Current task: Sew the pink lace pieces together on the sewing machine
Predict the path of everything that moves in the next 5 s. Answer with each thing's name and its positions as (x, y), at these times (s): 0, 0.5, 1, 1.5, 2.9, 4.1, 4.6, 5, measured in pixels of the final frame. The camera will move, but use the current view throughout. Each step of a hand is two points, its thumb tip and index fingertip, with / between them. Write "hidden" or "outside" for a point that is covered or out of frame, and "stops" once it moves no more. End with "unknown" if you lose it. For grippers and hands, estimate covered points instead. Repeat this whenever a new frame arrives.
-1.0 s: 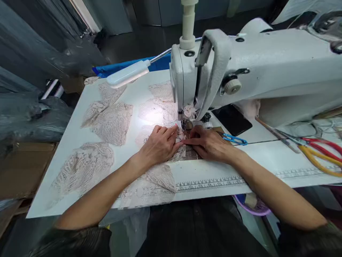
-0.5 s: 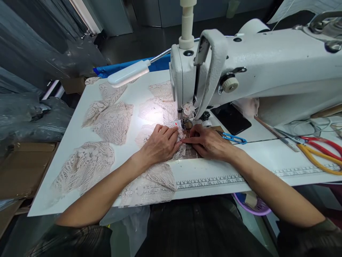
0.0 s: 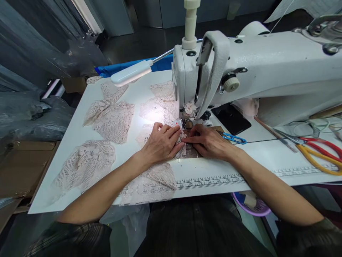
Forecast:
pink lace piece: (159, 140) (160, 139) (160, 138) (159, 138) (166, 144) (162, 139) stops
left hand: (183, 144)/(182, 133) (182, 144)/(183, 133) (182, 143)/(184, 132) (184, 144)/(183, 132) (173, 127)/(171, 127) (185, 144)/(184, 130) (181, 145)/(183, 131) (181, 141)/(183, 130)

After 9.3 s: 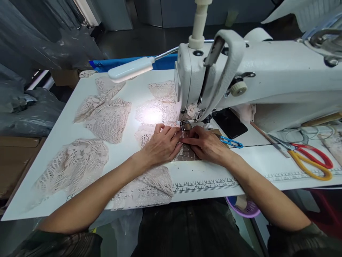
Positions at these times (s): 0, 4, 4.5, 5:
pink lace piece: (158, 140) (163, 134) (165, 132) (165, 128)
left hand: (181, 144)/(182, 135) (171, 120)/(167, 126) (173, 126)/(168, 128) (171, 128)/(174, 127)

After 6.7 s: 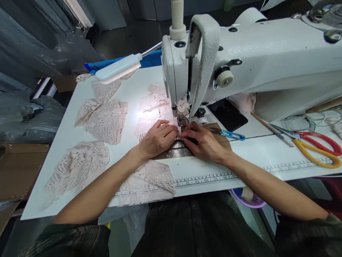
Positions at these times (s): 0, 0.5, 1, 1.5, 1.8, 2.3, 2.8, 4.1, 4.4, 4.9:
left hand: (178, 136)/(179, 138) (179, 148)/(180, 141) (177, 143)/(177, 141) (177, 142)/(176, 142) (179, 148)/(181, 142) (178, 145)/(180, 139) (177, 140)/(179, 136) (177, 135)/(178, 135) (175, 132)/(177, 133) (176, 137)/(178, 137)
right hand: (183, 140)/(179, 139) (194, 133)/(190, 133) (192, 132)/(186, 131) (190, 136)/(180, 134) (192, 134)/(180, 129) (191, 137)/(179, 135) (191, 139)/(180, 133) (198, 129)/(191, 126) (197, 129)/(191, 128) (190, 137)/(179, 134)

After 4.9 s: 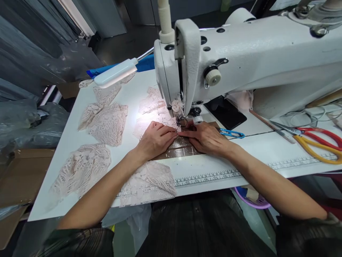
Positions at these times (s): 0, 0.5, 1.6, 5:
pink lace piece: (157, 119) (156, 118) (155, 116) (148, 118)
pink lace piece: (150, 183) (150, 183) (150, 183) (149, 166)
left hand: (175, 137)/(177, 137) (176, 138)/(178, 136) (174, 138)/(177, 127) (142, 147)/(150, 137)
right hand: (189, 137)/(178, 135) (190, 138)/(179, 134) (191, 120)/(193, 128) unknown

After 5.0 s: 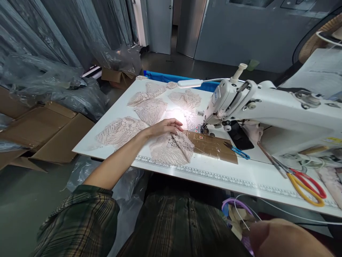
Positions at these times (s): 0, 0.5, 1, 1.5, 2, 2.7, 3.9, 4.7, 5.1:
pink lace piece: (179, 117) (179, 117) (179, 117) (179, 117) (179, 117) (179, 117) (183, 112) (191, 101) (191, 101)
blue thread snips: (239, 152) (239, 152) (239, 152) (239, 152) (239, 152) (239, 152) (230, 146) (200, 136) (201, 134)
left hand: (177, 131)/(183, 128) (178, 131)/(185, 125) (183, 126)/(180, 130) (180, 126)/(181, 122) (180, 129)/(181, 120) (179, 131)/(180, 120) (193, 126)/(193, 128) (189, 132)/(187, 133) (195, 133)/(189, 135)

